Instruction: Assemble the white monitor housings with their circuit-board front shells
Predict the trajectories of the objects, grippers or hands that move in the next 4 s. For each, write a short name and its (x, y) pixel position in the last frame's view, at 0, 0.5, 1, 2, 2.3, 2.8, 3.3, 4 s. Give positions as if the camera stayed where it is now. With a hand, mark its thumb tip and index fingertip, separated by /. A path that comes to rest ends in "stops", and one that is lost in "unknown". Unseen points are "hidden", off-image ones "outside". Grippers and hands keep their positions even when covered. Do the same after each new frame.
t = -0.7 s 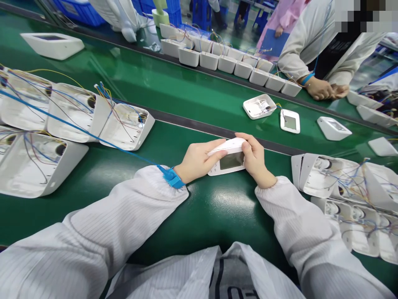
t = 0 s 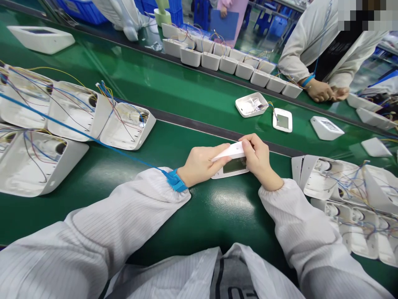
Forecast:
white front shell with screen: (231, 165) (226, 139) (222, 159) (217, 150) (217, 151) (220, 152) (221, 149) (263, 109)
white wedge-shaped monitor housing: (231, 151) (224, 126) (226, 151) (219, 141) (218, 143) (220, 144) (220, 141) (260, 114)
white wedge-shaped monitor housing: (251, 105) (251, 105) (251, 105) (251, 105) (251, 105) (251, 105) (251, 105) (193, 84)
left hand: (229, 158)/(231, 147) (212, 135)/(213, 125) (227, 162)/(230, 134) (226, 155)/(216, 129) (228, 155)/(216, 132) (229, 156)/(217, 133) (227, 153)/(216, 131) (205, 106)/(204, 93)
right hand: (243, 141)/(240, 144) (243, 139)/(237, 132) (221, 162)/(224, 138) (228, 151)/(227, 134) (227, 152)/(227, 137) (227, 152)/(227, 137) (226, 151)/(227, 136) (267, 122)/(272, 118)

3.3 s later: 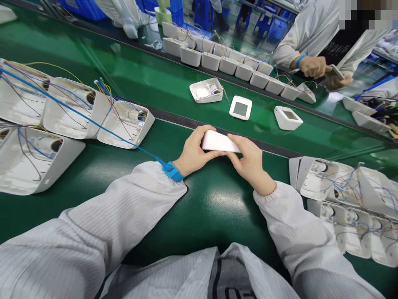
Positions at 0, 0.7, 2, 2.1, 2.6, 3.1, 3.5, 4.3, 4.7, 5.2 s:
white front shell with screen: (220, 149) (262, 110) (249, 102) stops
white wedge-shaped monitor housing: (220, 141) (258, 116) (244, 113) stops
white front shell with screen: (241, 108) (241, 108) (271, 120) (268, 122) (246, 144) (229, 132) (233, 138) (233, 141) (229, 144) (234, 144)
white wedge-shaped monitor housing: (206, 91) (192, 84) (239, 146) (240, 160) (238, 170) stops
left hand: (226, 154)/(215, 131) (204, 106)/(203, 94) (227, 155)/(229, 155) (230, 175)/(232, 175) (224, 135)/(238, 137) (215, 132)/(229, 131) (225, 147)/(233, 137) (227, 151)/(235, 137) (227, 149)/(234, 139) (227, 152)/(235, 142)
right hand: (225, 151)/(226, 137) (265, 123)/(270, 119) (265, 135)/(262, 132) (259, 134)/(257, 131) (228, 162)/(216, 152) (224, 213)/(218, 191) (237, 145)/(234, 147) (240, 142)/(239, 144) (239, 142)/(239, 144) (240, 142)/(240, 147)

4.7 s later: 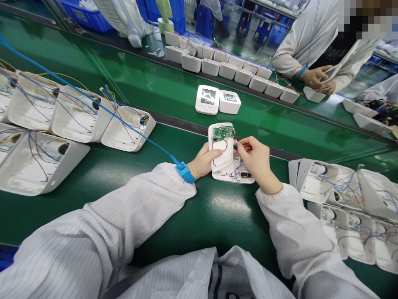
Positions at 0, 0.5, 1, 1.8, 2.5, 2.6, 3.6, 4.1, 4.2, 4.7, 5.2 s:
white front shell with screen: (221, 145) (222, 145) (224, 147) stops
left hand: (225, 151)/(233, 141) (226, 154)/(233, 144) (229, 157)/(231, 151) (229, 158)/(231, 152) (230, 159)/(231, 156) (231, 159)/(232, 157) (234, 162)/(236, 160) (232, 159)/(234, 156) (232, 159)/(234, 156) (233, 154)/(232, 162) (233, 156)/(233, 163)

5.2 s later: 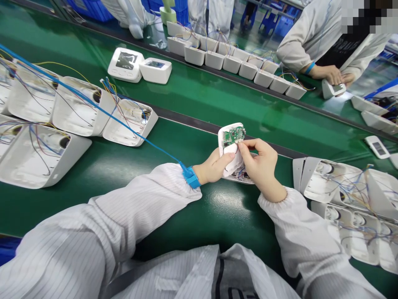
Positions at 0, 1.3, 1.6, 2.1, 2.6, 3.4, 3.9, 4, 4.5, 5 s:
white front shell with screen: (231, 145) (229, 144) (238, 136) (231, 136) (229, 138) (231, 139) (234, 141) (234, 141) (238, 144) (234, 141)
right hand: (241, 144)/(240, 147) (238, 143)/(243, 135) (245, 145)/(249, 141) (244, 143)/(242, 140) (233, 156)/(234, 152) (233, 148)/(231, 150) (234, 148)/(230, 151) (234, 148)/(230, 151) (234, 148)/(230, 150) (244, 166)/(239, 160)

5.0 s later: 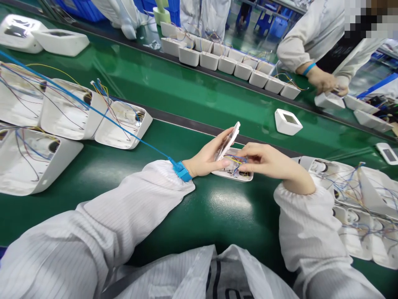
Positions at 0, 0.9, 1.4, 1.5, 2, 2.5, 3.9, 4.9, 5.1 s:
white front shell with screen: (228, 142) (229, 144) (236, 155) (238, 161) (236, 165) (238, 165) (231, 158) (237, 136) (237, 147)
white wedge-shaped monitor housing: (233, 168) (233, 168) (233, 168) (233, 168) (236, 172) (239, 172) (231, 145) (237, 121) (234, 137)
left hand: (231, 166)/(237, 128) (232, 170)/(238, 130) (233, 179)/(246, 140) (231, 181)/(249, 148) (226, 185)/(247, 155) (236, 187)/(243, 147) (229, 145)/(230, 143) (221, 134)/(223, 125) (232, 152)/(226, 120)
right hand: (239, 166)/(234, 160) (235, 158)/(231, 160) (237, 155)/(234, 153) (237, 156)/(236, 157) (234, 139)/(233, 137) (244, 133)/(241, 135) (240, 137)/(237, 135) (254, 135)/(254, 120) (232, 148)/(242, 122)

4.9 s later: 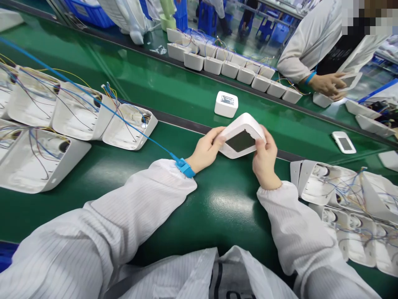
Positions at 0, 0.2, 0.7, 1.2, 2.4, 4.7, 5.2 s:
white front shell with screen: (240, 140) (239, 150) (232, 162) (228, 155) (239, 137) (221, 103) (221, 103)
white wedge-shaped monitor housing: (241, 125) (239, 141) (232, 153) (227, 147) (242, 126) (221, 110) (221, 110)
left hand: (225, 137)/(226, 128) (235, 154)/(229, 124) (234, 170)/(235, 139) (228, 160)/(230, 135) (228, 147)/(221, 122) unknown
right hand: (257, 138)/(256, 124) (235, 151)/(246, 125) (224, 166)/(229, 142) (225, 157)/(230, 135) (250, 137)/(251, 131) (242, 142)/(240, 138) (243, 143)/(241, 138)

